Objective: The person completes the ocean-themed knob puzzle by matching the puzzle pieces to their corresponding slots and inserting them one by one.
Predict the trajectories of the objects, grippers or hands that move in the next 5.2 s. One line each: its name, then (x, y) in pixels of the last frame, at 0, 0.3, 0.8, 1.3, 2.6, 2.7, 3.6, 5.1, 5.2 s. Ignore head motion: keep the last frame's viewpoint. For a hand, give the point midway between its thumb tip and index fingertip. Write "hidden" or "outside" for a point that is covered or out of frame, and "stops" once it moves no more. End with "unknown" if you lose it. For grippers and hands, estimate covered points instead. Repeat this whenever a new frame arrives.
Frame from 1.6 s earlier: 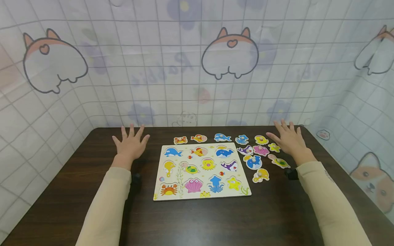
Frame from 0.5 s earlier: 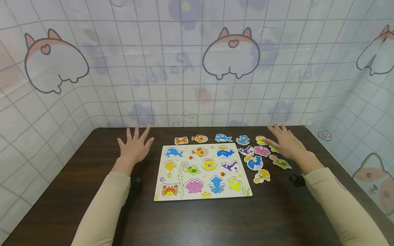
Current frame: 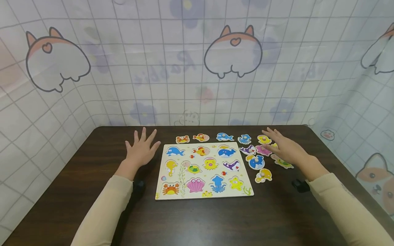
blue spouting whale puzzle piece: (257, 163) (257, 163) (257, 163) (257, 163) (258, 162) (258, 160) (245, 150) (227, 152) (227, 152)
right hand: (259, 139) (257, 144) (253, 153) (250, 157) (253, 159) (253, 158) (241, 147) (224, 149) (224, 149)

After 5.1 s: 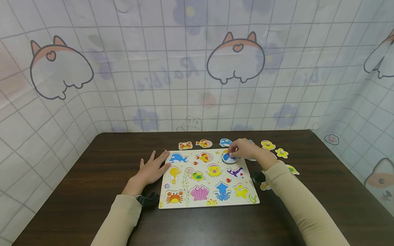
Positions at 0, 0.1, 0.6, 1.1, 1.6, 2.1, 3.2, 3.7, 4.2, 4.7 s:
right hand: (227, 154) (227, 154) (227, 155) (227, 156) (227, 156) (228, 154) (250, 151) (251, 155) (250, 155) (252, 151)

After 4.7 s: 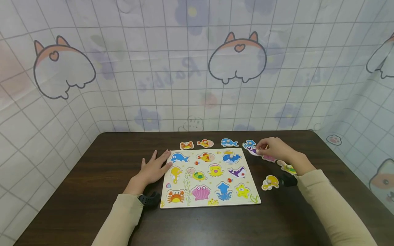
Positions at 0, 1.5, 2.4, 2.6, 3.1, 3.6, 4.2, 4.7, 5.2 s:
purple orca puzzle piece: (255, 151) (238, 170) stops
right hand: (254, 151) (238, 169) (236, 172) (236, 172) (236, 172) (236, 172) (236, 172) (244, 168) (260, 176)

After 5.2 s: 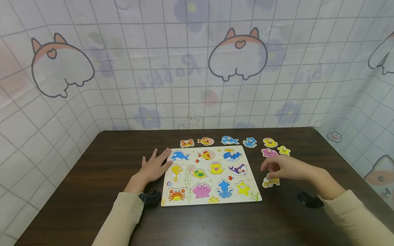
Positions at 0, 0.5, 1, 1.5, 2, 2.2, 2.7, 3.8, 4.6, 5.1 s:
yellow seahorse puzzle piece: (271, 181) (270, 180) (270, 180) (263, 170) (238, 164) (226, 164) (198, 167) (176, 174) stops
right hand: (261, 174) (267, 178) (266, 178) (260, 169) (235, 161) (224, 161) (197, 164) (175, 170) stops

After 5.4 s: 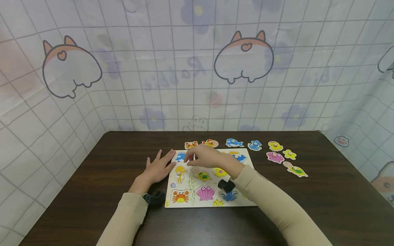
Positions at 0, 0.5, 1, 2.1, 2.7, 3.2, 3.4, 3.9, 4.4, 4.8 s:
green and yellow turtle puzzle piece: (296, 169) (296, 169) (296, 169) (296, 169) (297, 169) (290, 162) (284, 161) (267, 160) (242, 162) (227, 164)
right hand: (187, 163) (215, 154) (252, 148) (289, 165) (289, 167) (283, 160) (278, 158) (261, 158) (237, 160) (223, 163)

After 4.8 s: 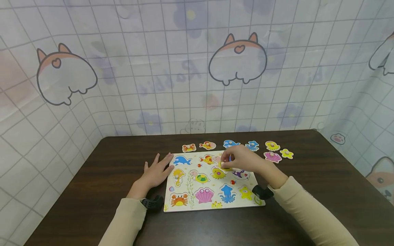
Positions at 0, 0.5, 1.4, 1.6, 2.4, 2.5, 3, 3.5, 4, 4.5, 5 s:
green and yellow turtle puzzle piece: (224, 165) (214, 172) (200, 177) stops
right hand: (221, 165) (209, 169) (199, 175) (198, 175) (198, 176) (198, 176) (197, 176) (200, 167) (236, 153) (261, 145) (266, 152)

